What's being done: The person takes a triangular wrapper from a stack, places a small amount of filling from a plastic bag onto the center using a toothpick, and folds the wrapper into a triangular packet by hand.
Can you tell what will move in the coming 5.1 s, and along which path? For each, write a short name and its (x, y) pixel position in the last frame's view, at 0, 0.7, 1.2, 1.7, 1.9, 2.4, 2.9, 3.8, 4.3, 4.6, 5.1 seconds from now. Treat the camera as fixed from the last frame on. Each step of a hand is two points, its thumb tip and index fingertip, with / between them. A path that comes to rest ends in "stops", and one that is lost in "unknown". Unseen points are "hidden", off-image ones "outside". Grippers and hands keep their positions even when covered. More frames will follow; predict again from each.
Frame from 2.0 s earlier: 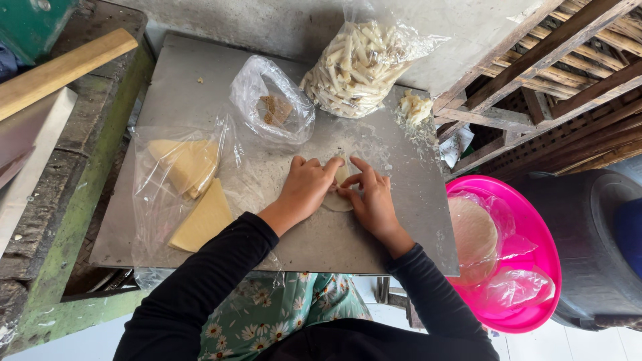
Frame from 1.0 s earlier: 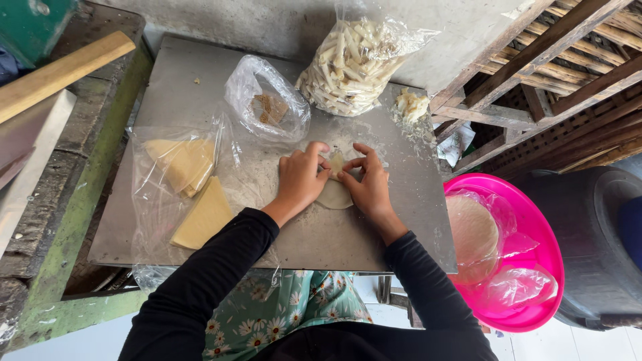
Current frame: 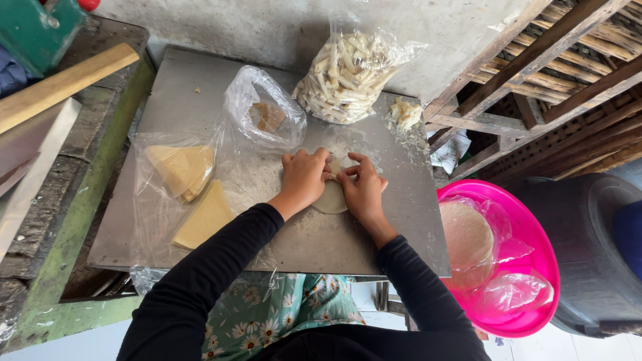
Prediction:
pale triangular wrapper: (334, 172) (342, 151) (340, 132) hidden hidden hidden hidden hidden hidden hidden hidden
small clear plastic bag of brown filling: (265, 111) (265, 111) (265, 111) (265, 111) (265, 111) (265, 111) (265, 111) (265, 111) (249, 105) stops
left hand: (329, 171)/(330, 161) (336, 140)/(326, 120) (354, 143)/(353, 130) unknown
right hand: (339, 175)/(351, 156) (355, 134)/(373, 119) (375, 124)/(390, 114) (371, 136)/(368, 119) (358, 168)/(336, 156) (358, 177)/(329, 162) (365, 169)/(336, 148) (358, 158)/(336, 140) (268, 129)/(269, 108) (274, 123)/(278, 108) (281, 117)/(286, 105)

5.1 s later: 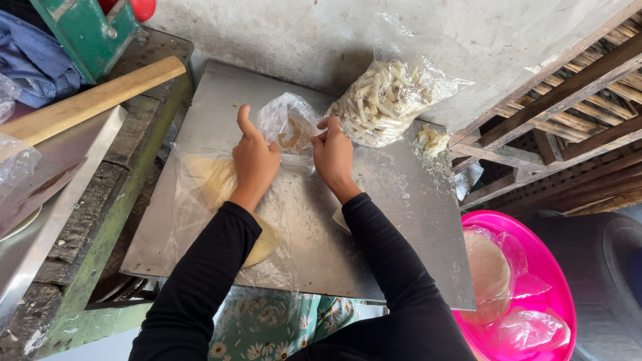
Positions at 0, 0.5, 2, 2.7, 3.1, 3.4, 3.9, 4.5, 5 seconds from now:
pale triangular wrapper: (341, 218) (341, 218) (341, 218) (341, 218) (341, 218) (361, 216) (360, 215) (356, 210) (359, 216)
thin clear plastic filling stick: hidden (306, 157) (382, 235) hidden hidden hidden hidden hidden hidden
left hand: (271, 143)/(243, 107) (272, 143)/(245, 107) (341, 218)/(347, 186) (349, 219)/(356, 187) (349, 220)/(356, 191) (349, 221)/(359, 193) (351, 222)/(361, 195) (349, 218)/(356, 192) (348, 228)/(363, 199)
right hand: (315, 139)/(321, 128) (313, 155)/(323, 143) (397, 247)/(403, 240) (344, 158)/(357, 141) (383, 201)/(386, 184) (381, 237)/(382, 217) (377, 229)/(377, 213) (356, 220)/(364, 203) (358, 222)/(364, 194)

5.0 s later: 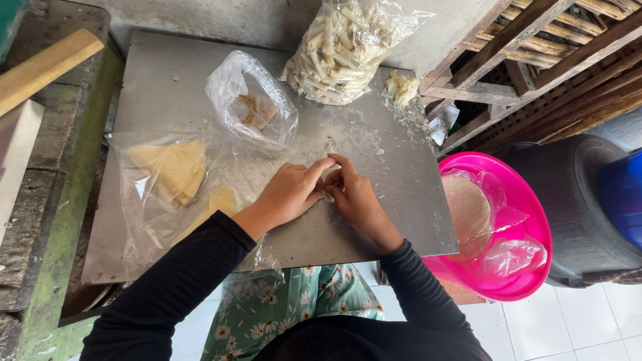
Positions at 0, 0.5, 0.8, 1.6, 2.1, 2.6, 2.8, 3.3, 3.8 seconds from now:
pale triangular wrapper: (330, 179) (326, 171) (324, 170) (329, 166) (326, 161) (327, 158) (331, 156) (327, 150) (330, 149)
left hand: (320, 194)/(330, 161) (320, 186)/(320, 157) (321, 181)/(320, 153) (320, 177)/(324, 159) (320, 166)/(320, 149) (323, 166)/(313, 148) (325, 165)/(324, 152) (319, 152)/(321, 137) (323, 151)/(325, 132)
right hand: (329, 186)/(331, 156) (330, 182)/(333, 152) (326, 182)/(329, 153) (331, 181)/(335, 151) (333, 168)/(334, 146) (334, 165)/(336, 145) (335, 163)/(333, 142) (333, 156)/(336, 134) (336, 154)/(340, 132)

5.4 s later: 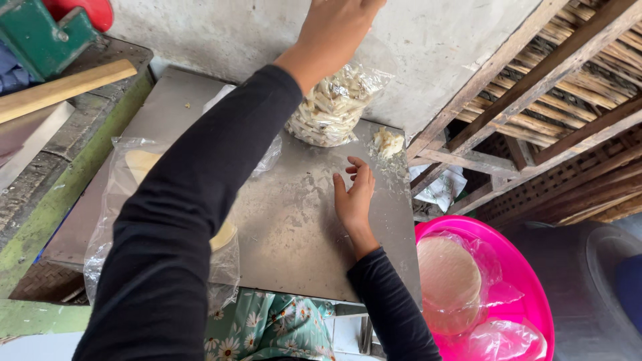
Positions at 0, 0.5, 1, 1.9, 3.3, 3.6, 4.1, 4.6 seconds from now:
pale triangular wrapper: hidden hidden (221, 229) (309, 206) stops
right hand: (336, 176)/(350, 159) (321, 187)/(331, 169) (417, 171)/(408, 156) (399, 164)/(393, 156) (350, 194)/(314, 179) (339, 193)/(308, 180) (343, 191)/(316, 174) (315, 170)/(311, 147)

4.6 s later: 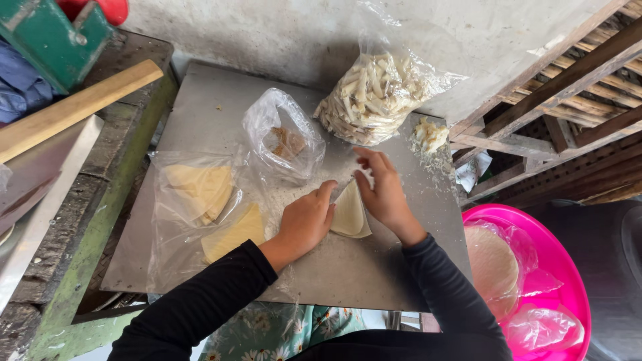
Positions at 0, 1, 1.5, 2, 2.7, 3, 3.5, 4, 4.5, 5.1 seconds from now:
thin clear plastic filling stick: hidden hidden hidden hidden hidden hidden (301, 153) (326, 150) (372, 219) (378, 229)
right hand: (358, 174)/(354, 150) (298, 156)/(304, 138) (312, 148)/(311, 134) (321, 149)/(327, 134) (327, 147)/(322, 132) (314, 131)/(300, 119) (314, 154)/(317, 140) (350, 156)/(356, 142) (393, 221)/(398, 208) (406, 249)/(398, 238)

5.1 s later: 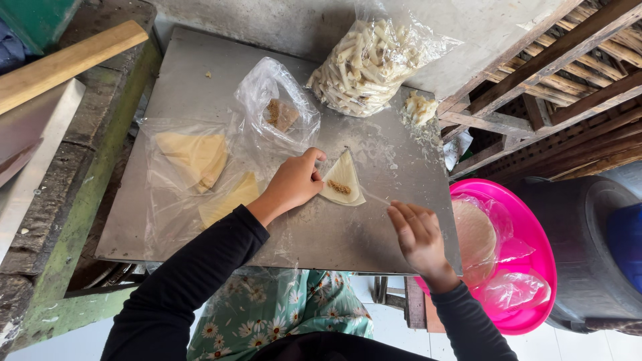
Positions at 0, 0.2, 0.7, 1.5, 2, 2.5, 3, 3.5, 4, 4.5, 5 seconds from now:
pale triangular wrapper: (342, 182) (342, 182) (342, 182) (339, 176) (339, 178) (341, 177) (338, 171) (339, 170) (343, 173) (340, 172) (342, 164)
left hand: (319, 184)/(322, 159) (324, 180)/(323, 157) (327, 184)/(329, 156) (331, 186)/(335, 158) (327, 191)/(341, 173) (329, 180)/(336, 164) (331, 179)/(333, 156) (335, 179)/(335, 165) (337, 182)/(341, 167) (335, 176)/(336, 160) (334, 164)/(337, 151)
right hand: (400, 215)/(394, 205) (397, 177)/(402, 172) (338, 118)/(337, 107) (344, 185)/(347, 173) (340, 186)/(343, 162) (341, 193)/(345, 161) (341, 181)/(347, 161) (347, 182)/(351, 167) (349, 184)/(352, 161) (347, 181)/(351, 157) (347, 170)/(353, 150)

